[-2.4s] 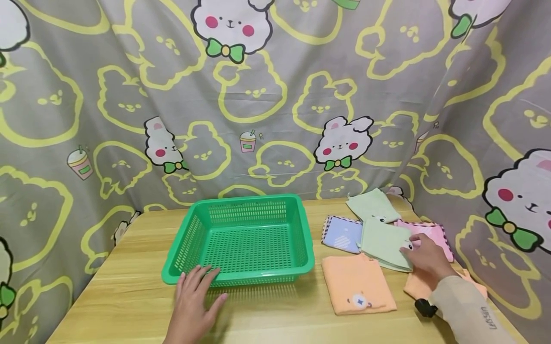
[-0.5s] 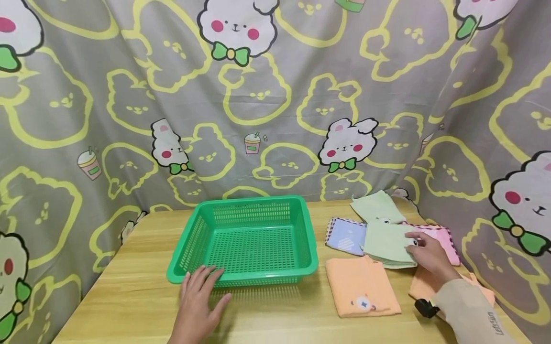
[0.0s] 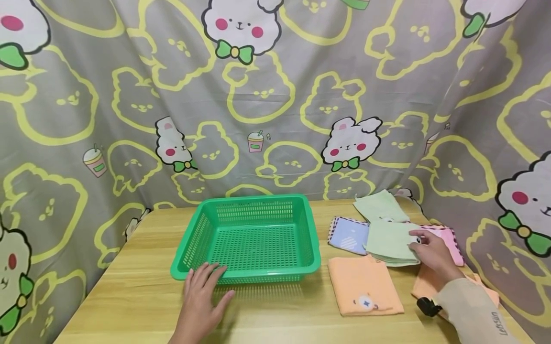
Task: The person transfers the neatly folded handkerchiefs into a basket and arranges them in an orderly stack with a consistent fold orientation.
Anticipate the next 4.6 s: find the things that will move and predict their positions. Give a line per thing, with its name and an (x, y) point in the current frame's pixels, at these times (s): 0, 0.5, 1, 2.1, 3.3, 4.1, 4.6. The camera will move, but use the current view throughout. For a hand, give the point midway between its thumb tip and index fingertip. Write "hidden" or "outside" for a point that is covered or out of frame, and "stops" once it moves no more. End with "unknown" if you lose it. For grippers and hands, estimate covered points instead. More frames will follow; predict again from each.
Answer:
light green folded handkerchief: (393, 241) (393, 239) (392, 236) (391, 229) (382, 222) (375, 216) (372, 212)
right hand: (413, 240) (412, 235) (409, 230) (407, 218) (395, 213) (387, 208) (385, 202)

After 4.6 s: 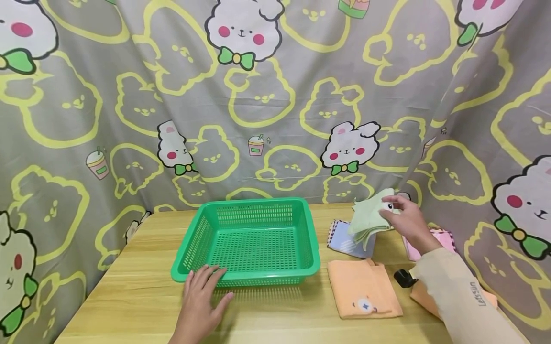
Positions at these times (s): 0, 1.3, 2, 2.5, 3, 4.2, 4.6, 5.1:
light green folded handkerchief: (371, 215) (358, 204) (351, 201) (342, 197) (332, 195) (314, 193) (310, 193) (304, 194)
right hand: (383, 205) (370, 192) (362, 189) (353, 186) (342, 183) (324, 181) (320, 181) (314, 182)

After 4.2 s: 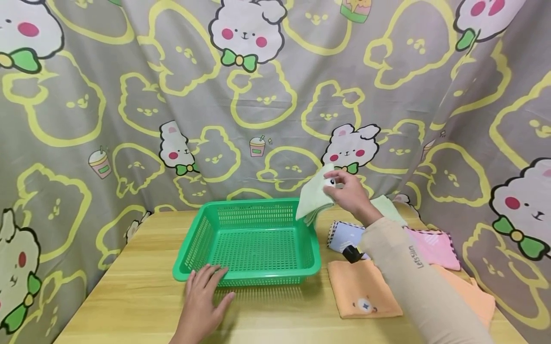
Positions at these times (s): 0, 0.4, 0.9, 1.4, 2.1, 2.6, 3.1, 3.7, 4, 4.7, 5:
light green folded handkerchief: (316, 194) (312, 194) (306, 195) (301, 197) (294, 203) (290, 206) (287, 209) (284, 212) (282, 214) (277, 216) (274, 217)
right hand: (326, 182) (321, 182) (315, 183) (309, 184) (302, 191) (298, 195) (295, 198) (292, 200) (291, 202) (285, 205) (282, 205)

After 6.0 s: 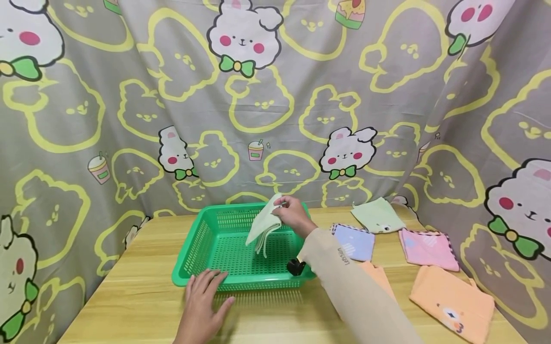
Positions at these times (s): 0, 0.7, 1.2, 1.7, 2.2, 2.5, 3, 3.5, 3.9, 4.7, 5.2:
light green folded handkerchief: (265, 223) (265, 225) (260, 227) (254, 228) (258, 239) (260, 241) (265, 245) (268, 247) (270, 248) stops
right hand: (272, 210) (272, 213) (269, 216) (263, 218) (265, 231) (266, 233) (272, 236) (277, 237) (280, 232) stops

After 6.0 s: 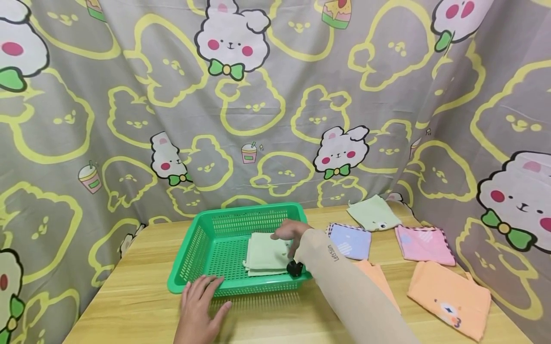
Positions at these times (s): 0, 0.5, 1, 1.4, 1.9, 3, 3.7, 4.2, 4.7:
right hand: (277, 231) (277, 232) (277, 229) (278, 224) (283, 218) (307, 209) (323, 215) (331, 220) (341, 223)

